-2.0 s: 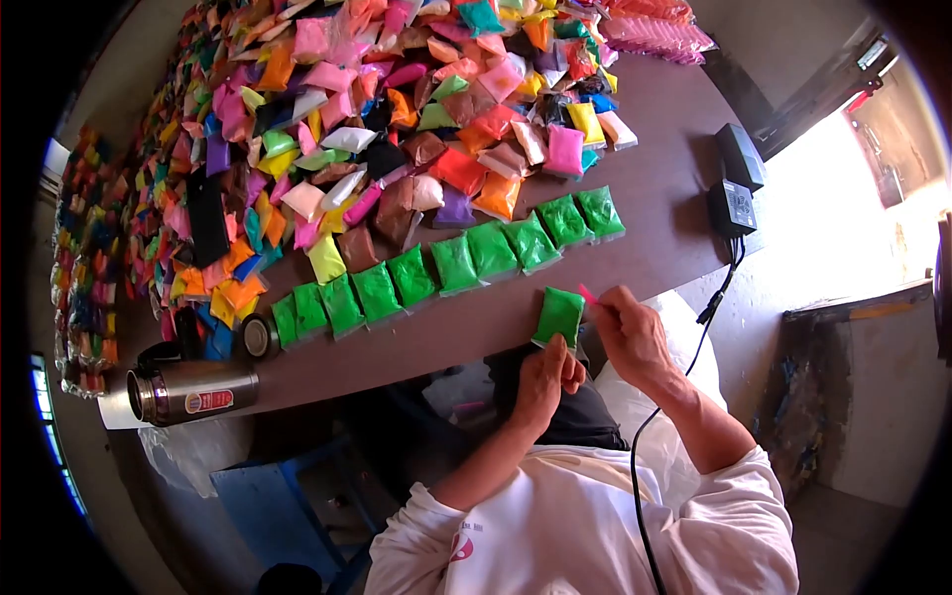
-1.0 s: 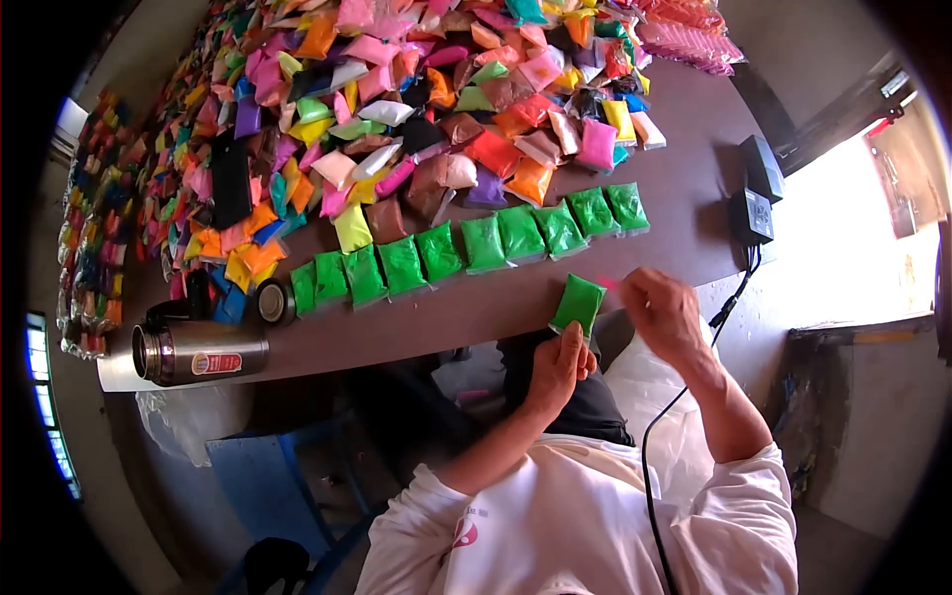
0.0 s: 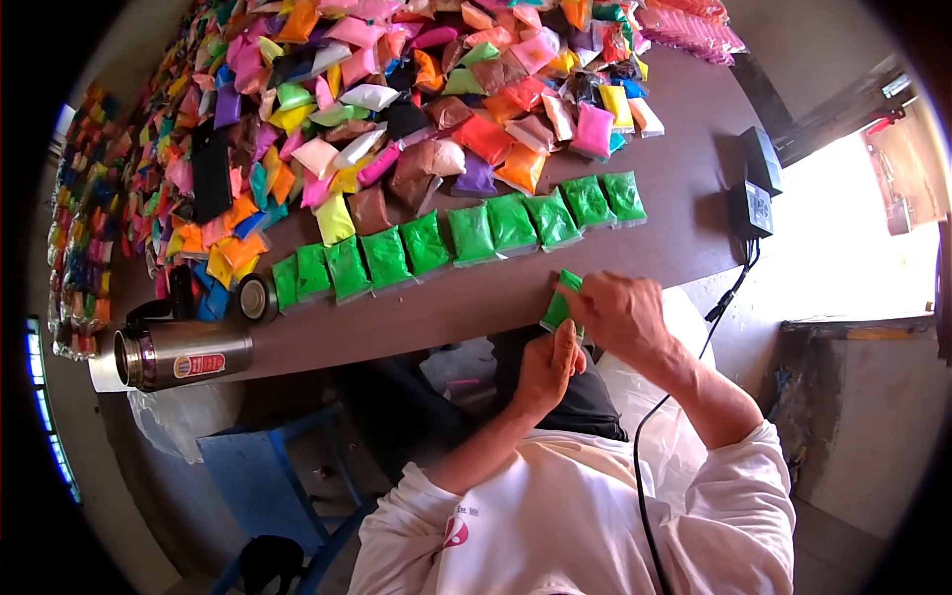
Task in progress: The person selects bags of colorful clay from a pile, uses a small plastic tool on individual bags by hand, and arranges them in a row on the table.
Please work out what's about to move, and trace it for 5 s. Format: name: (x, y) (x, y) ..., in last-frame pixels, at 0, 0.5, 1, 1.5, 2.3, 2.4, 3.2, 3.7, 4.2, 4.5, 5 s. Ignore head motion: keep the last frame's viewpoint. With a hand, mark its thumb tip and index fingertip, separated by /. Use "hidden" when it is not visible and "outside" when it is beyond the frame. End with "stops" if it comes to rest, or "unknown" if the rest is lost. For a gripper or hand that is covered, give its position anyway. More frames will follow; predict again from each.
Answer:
green clay bag: (562, 300) (575, 303) (576, 312) (577, 301) (586, 293) (587, 291) (587, 296) (680, 222) (675, 192) (650, 186) (651, 190)
small pink plastic tool: (565, 289) (580, 279) (570, 277) (592, 273) (603, 301) (604, 286) (612, 286) (702, 217) (674, 170) (646, 186) (580, 197)
left hand: (571, 327)/(572, 367) (572, 325)/(573, 360) (580, 332)/(574, 370) (555, 323)/(579, 364) (585, 314)/(598, 346) (588, 312)/(597, 346) (587, 320)/(585, 355) (577, 337)/(570, 370) (468, 353)/(473, 368) (469, 349)/(477, 361) (469, 348)/(477, 359)
right hand: (576, 290)/(598, 302) (588, 277)/(613, 288) (581, 285)/(590, 282) (600, 278)/(603, 279) (623, 300)/(631, 301) (621, 291)/(629, 294) (617, 292)/(633, 295) (693, 231)/(700, 242) (665, 181)/(673, 186) (641, 191)/(655, 187) (573, 206)/(591, 199)

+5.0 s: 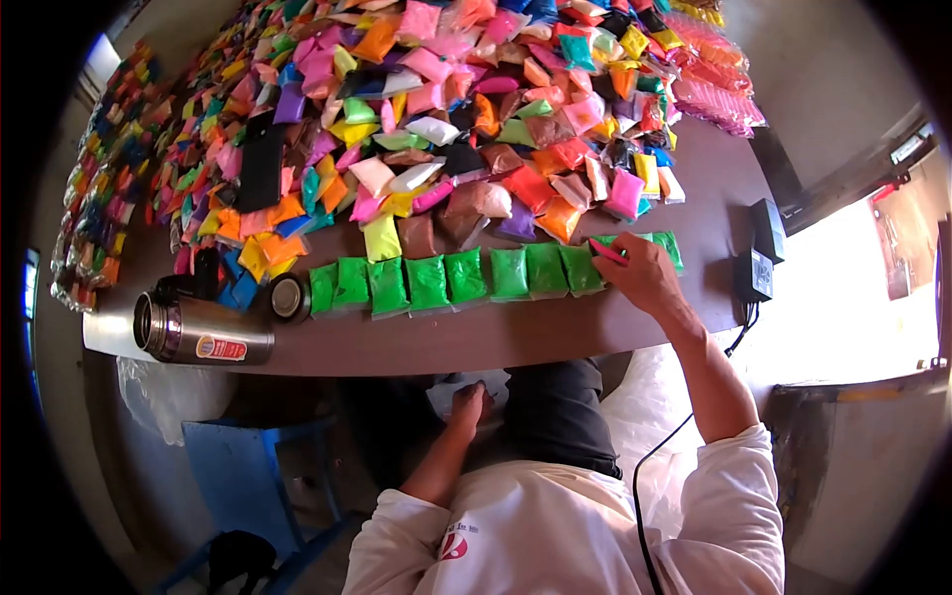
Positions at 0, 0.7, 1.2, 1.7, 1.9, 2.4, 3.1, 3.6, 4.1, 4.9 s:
small pink plastic tool: (608, 253) (495, 250) (393, 270) (332, 273) (319, 248) hidden hidden hidden (288, 113) (554, 386)
green clay bag: hidden hidden hidden hidden hidden (198, 145) (208, 147) (218, 149) (235, 151) (524, 331)
left hand: (480, 381)/(486, 392) (479, 379)/(489, 393) (482, 379)/(490, 392) (476, 378)/(483, 392) (468, 377)/(476, 390) (352, 371)/(364, 385) (358, 360)/(344, 350) (350, 353)/(329, 346) (354, 361)/(348, 361) (497, 384)/(502, 405)
right hand: (602, 260)/(618, 255) (491, 261)/(505, 252) (397, 280)/(410, 272) (340, 277)/(350, 272) (327, 253)/(338, 248) (276, 137)/(285, 134) (219, 135)/(221, 136) (221, 136)/(223, 134) (262, 129)/(272, 134) (564, 364)/(557, 358)

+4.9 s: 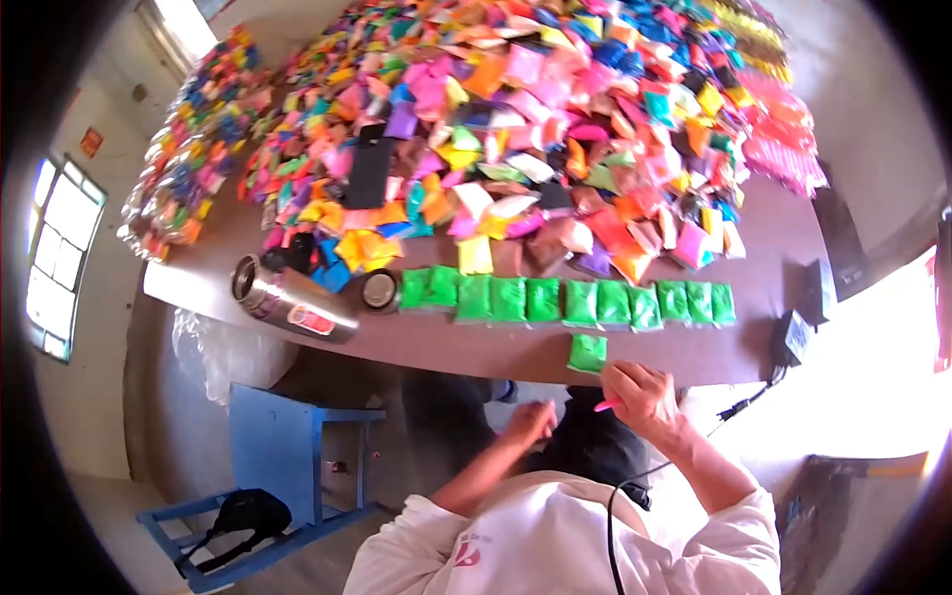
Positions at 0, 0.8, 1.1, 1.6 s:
small pink plastic tool: (605, 405) (608, 414) (645, 387) (659, 389)
green clay bag: (588, 353) (598, 367) (597, 366) (624, 375)
left hand: (552, 402)/(553, 423) (587, 384)/(597, 408) (591, 383)/(601, 412) (618, 393)/(624, 423)
right hand: (617, 387)/(612, 380) (611, 406)/(613, 397) (635, 393)/(641, 383) (659, 393)/(664, 392)

